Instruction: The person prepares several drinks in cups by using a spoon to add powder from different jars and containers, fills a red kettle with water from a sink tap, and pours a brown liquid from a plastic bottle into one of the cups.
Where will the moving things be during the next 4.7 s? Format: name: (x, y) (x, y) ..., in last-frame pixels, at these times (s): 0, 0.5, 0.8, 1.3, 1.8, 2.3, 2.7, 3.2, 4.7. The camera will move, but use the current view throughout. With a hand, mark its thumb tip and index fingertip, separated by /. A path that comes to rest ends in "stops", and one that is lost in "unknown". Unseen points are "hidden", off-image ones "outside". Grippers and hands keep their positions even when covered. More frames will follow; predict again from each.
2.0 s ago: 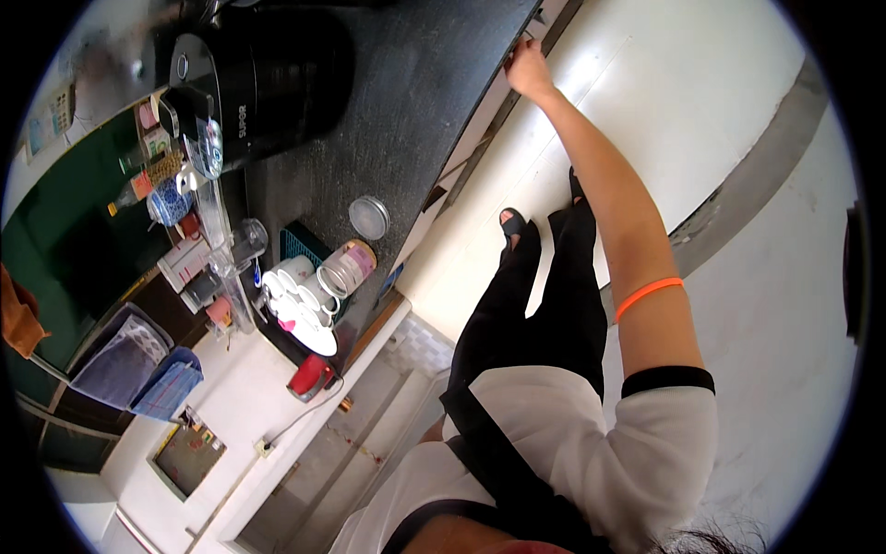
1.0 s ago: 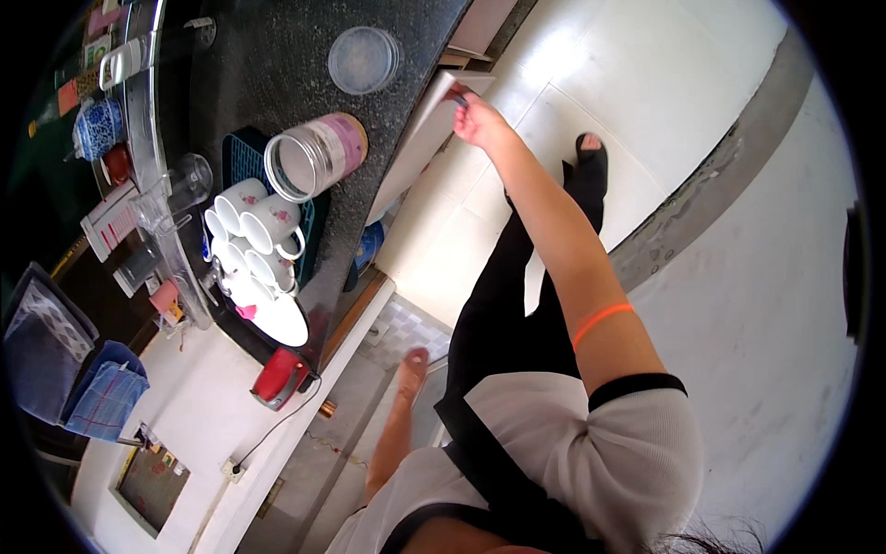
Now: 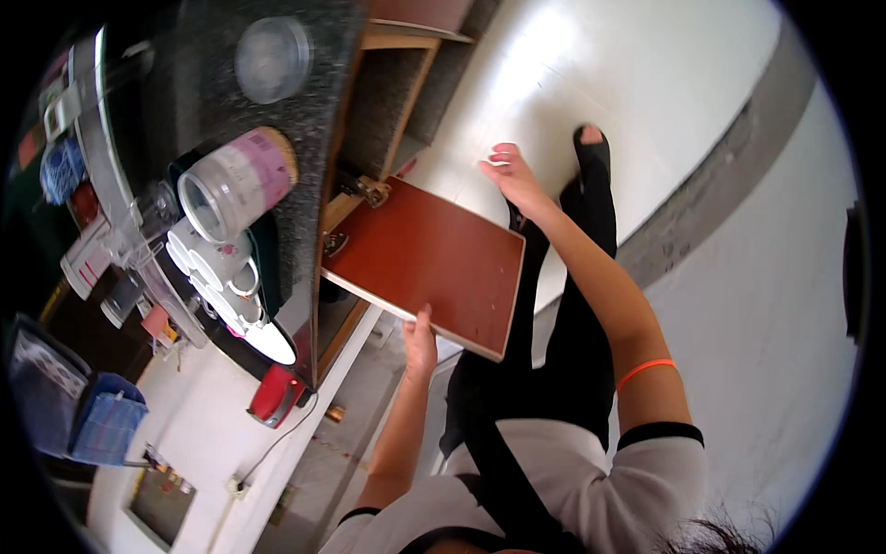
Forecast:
red-brown cabinet door with pale front: (429, 263) (376, 271) (375, 278) outside stops
large plastic bottle with blue label: hidden hidden hidden (473, 157) (454, 419) (393, 466) (376, 451) (351, 437) (235, 349)
blue bottle cap: hidden hidden hidden (476, 68) (624, 441) outside (354, 493) (302, 474) (295, 331)
left hand: (425, 306)/(433, 302) (450, 307)/(450, 310) (454, 305)/(452, 301) (438, 307)/(402, 300) (502, 453)/(342, 356) (410, 487)/(357, 448) (389, 471)/(353, 439) (366, 467)/(340, 426) (233, 385)/(243, 326)
right hand: (481, 168)/(495, 151) (363, 123)/(379, 94) (368, 121)/(380, 87) (474, 187)/(487, 124) (488, 484)/(459, 346) outside/(323, 541) (343, 499)/(360, 486) (321, 484)/(280, 461) (261, 318)/(271, 306)

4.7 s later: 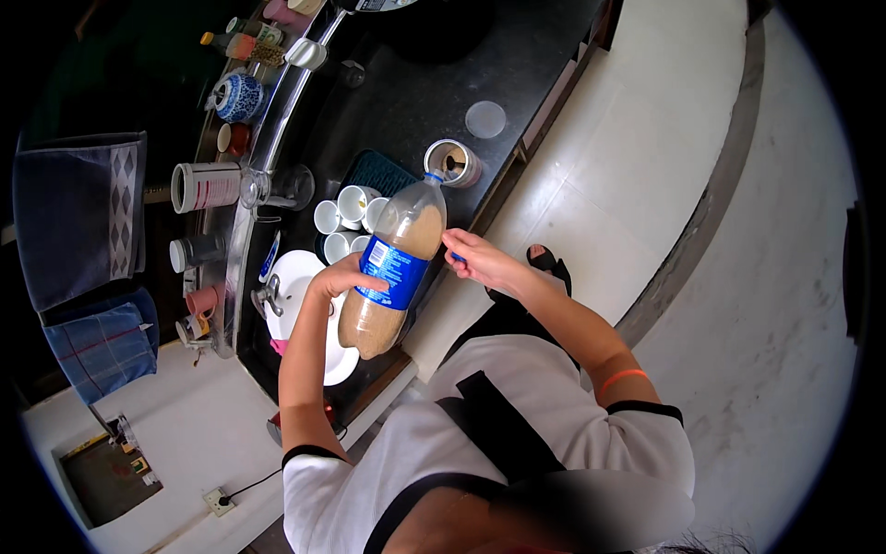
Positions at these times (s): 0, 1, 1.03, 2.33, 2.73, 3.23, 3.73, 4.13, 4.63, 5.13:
large plastic bottle with blue label: (392, 269) (369, 250) (369, 250) (363, 228) (363, 223) (353, 222) (355, 226) (353, 227) (356, 226) (358, 235)
blue bottle cap: (457, 256) (442, 245) (442, 245) (435, 239) (436, 237) (438, 233) (445, 234) stops
left hand: (386, 288)/(395, 262) (370, 256)/(371, 243) (370, 255)/(370, 243) (371, 240)/(355, 215) (369, 236)/(353, 210) (356, 237)/(344, 207) (360, 240)/(349, 207) (358, 242)/(347, 209) (361, 242)/(348, 207) (360, 250)/(349, 216)
right hand: (445, 236)/(438, 243) (430, 221)/(425, 238) (430, 220)/(425, 238) (426, 215)/(419, 232) (428, 210)/(420, 228) (432, 205)/(415, 223) stops

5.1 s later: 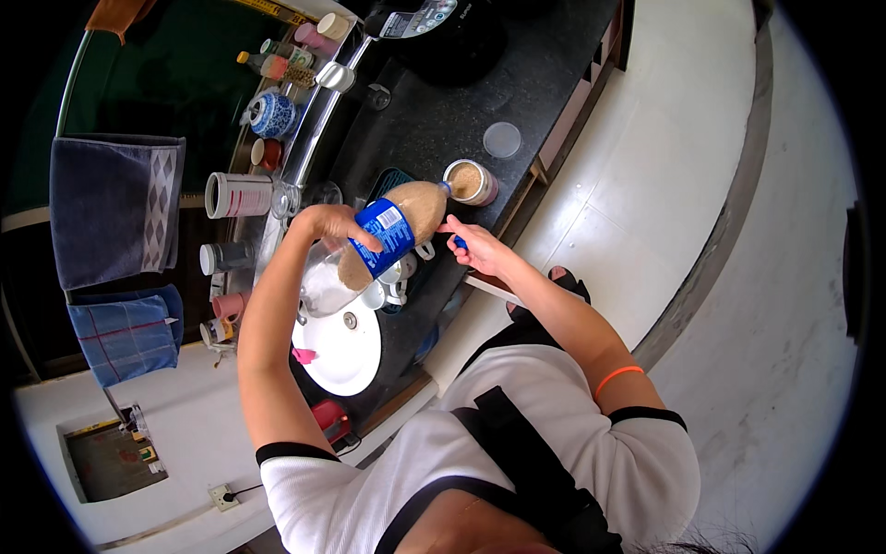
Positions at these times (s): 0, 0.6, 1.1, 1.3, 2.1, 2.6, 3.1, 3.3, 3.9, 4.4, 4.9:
large plastic bottle with blue label: (377, 241) (384, 248) (414, 260) (428, 255) (399, 235) (424, 280) (483, 295) (491, 310) (492, 369) (524, 395) (545, 387)
blue bottle cap: (460, 242) (463, 239) (474, 235) (481, 230) (503, 184) (416, 202) (511, 245) (508, 256) (507, 344) (546, 394) (587, 372)
left hand: (377, 252)/(370, 225) (386, 254)/(380, 230) (417, 272)/(412, 248) (431, 273)/(421, 249) (415, 271)/(391, 232) (429, 330)/(411, 273) (476, 348)/(466, 283) (485, 358)/(470, 294) (493, 413)/(477, 354) (515, 433)/(509, 377) (529, 427)/(522, 370)
right hand: (452, 216)/(437, 233) (454, 212)/(443, 227) (462, 213)/(459, 221) (466, 210)/(465, 214) (496, 164)/(492, 173) (423, 218)/(405, 199) (516, 263)/(493, 245) (523, 272)/(500, 259) (516, 367)/(505, 330) (542, 412)/(547, 377) (591, 394)/(586, 352)

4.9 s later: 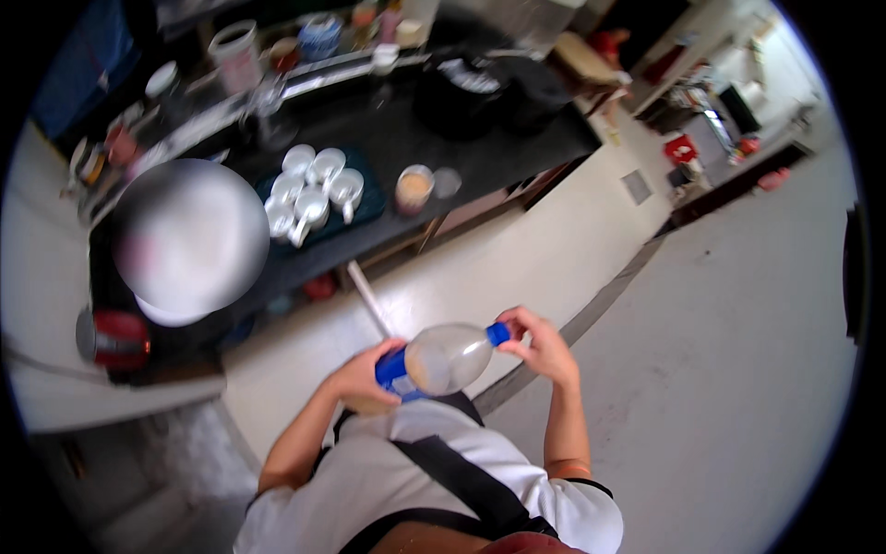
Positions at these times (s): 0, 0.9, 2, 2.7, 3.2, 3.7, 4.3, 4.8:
red-brown cabinet door with pale front: (370, 299) (370, 299) (370, 299) (370, 299) (419, 256) (394, 257) (385, 259) (385, 259)
large plastic bottle with blue label: (426, 364) (506, 301) hidden hidden hidden hidden hidden hidden
blue bottle cap: (498, 334) (542, 269) hidden hidden hidden hidden hidden hidden
left hand: (398, 402)/(407, 344) (498, 339)/(478, 294) (405, 402)/(395, 402) (420, 384)/(402, 372) (450, 266)/(442, 260) (433, 233)/(428, 226) (362, 335)/(362, 332) (313, 323)/(316, 320)
right hand: (498, 352)/(501, 318) (528, 315)/(512, 268) (404, 230)/(404, 233) (429, 256)/(424, 260) (503, 411)/(501, 415) (498, 427)/(490, 430) (494, 409)/(484, 409) (457, 384)/(447, 383)

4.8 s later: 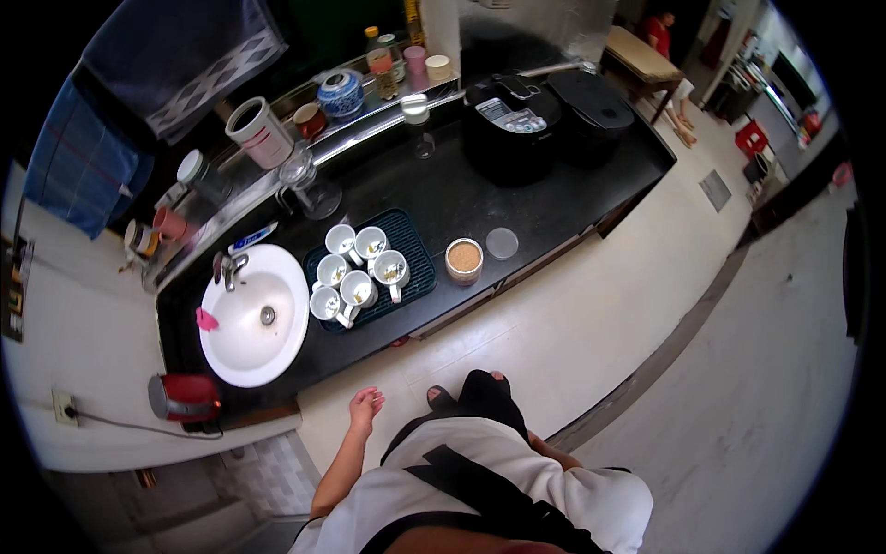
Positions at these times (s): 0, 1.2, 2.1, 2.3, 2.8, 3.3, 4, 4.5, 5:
clear jar with pink label: (464, 260) (450, 235) (468, 274) (468, 268) (432, 258) (434, 275) (447, 297) (444, 306) (437, 309)
left hand: (372, 391)/(375, 388) (465, 254)/(443, 217) (475, 287)/(463, 250) (479, 289)/(462, 247) (446, 280)/(423, 235) (441, 288)/(422, 248) (438, 318)/(439, 314) (437, 320)/(441, 315) (430, 322)/(433, 319)
right hand: (518, 442)/(509, 440) (518, 410)/(516, 406) (517, 389)/(512, 387) (523, 384)/(518, 381) (477, 312)/(485, 265) (443, 308)/(440, 253) (438, 329)/(440, 273) (436, 336)/(437, 279) (430, 339)/(431, 281)

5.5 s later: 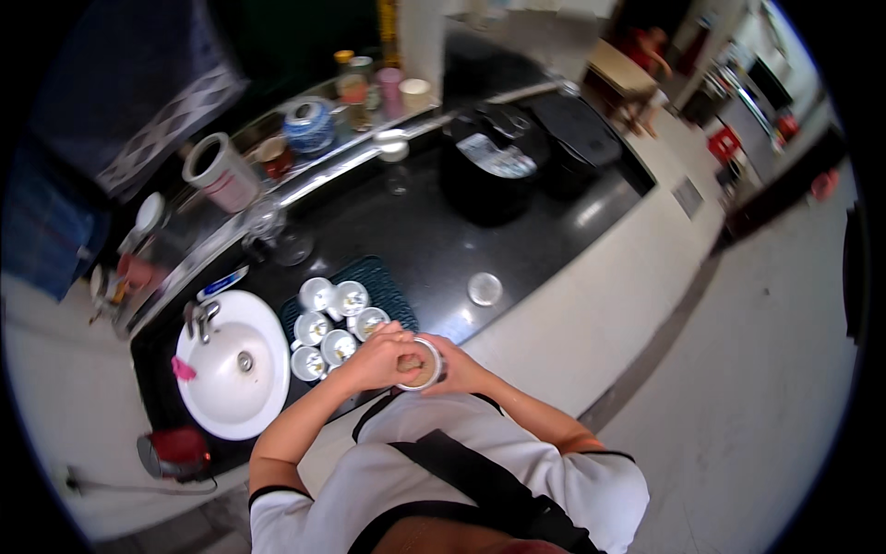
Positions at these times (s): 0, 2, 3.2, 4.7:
clear jar with pink label: (419, 364) (295, 370) (290, 377) (292, 382)
left hand: (417, 372)/(421, 361) (315, 394)/(275, 358) (307, 400)/(270, 365) (308, 401)/(274, 369)
right hand: (425, 395)/(420, 335) (291, 381)/(280, 376) (317, 348)/(314, 343) (322, 346)/(324, 355)

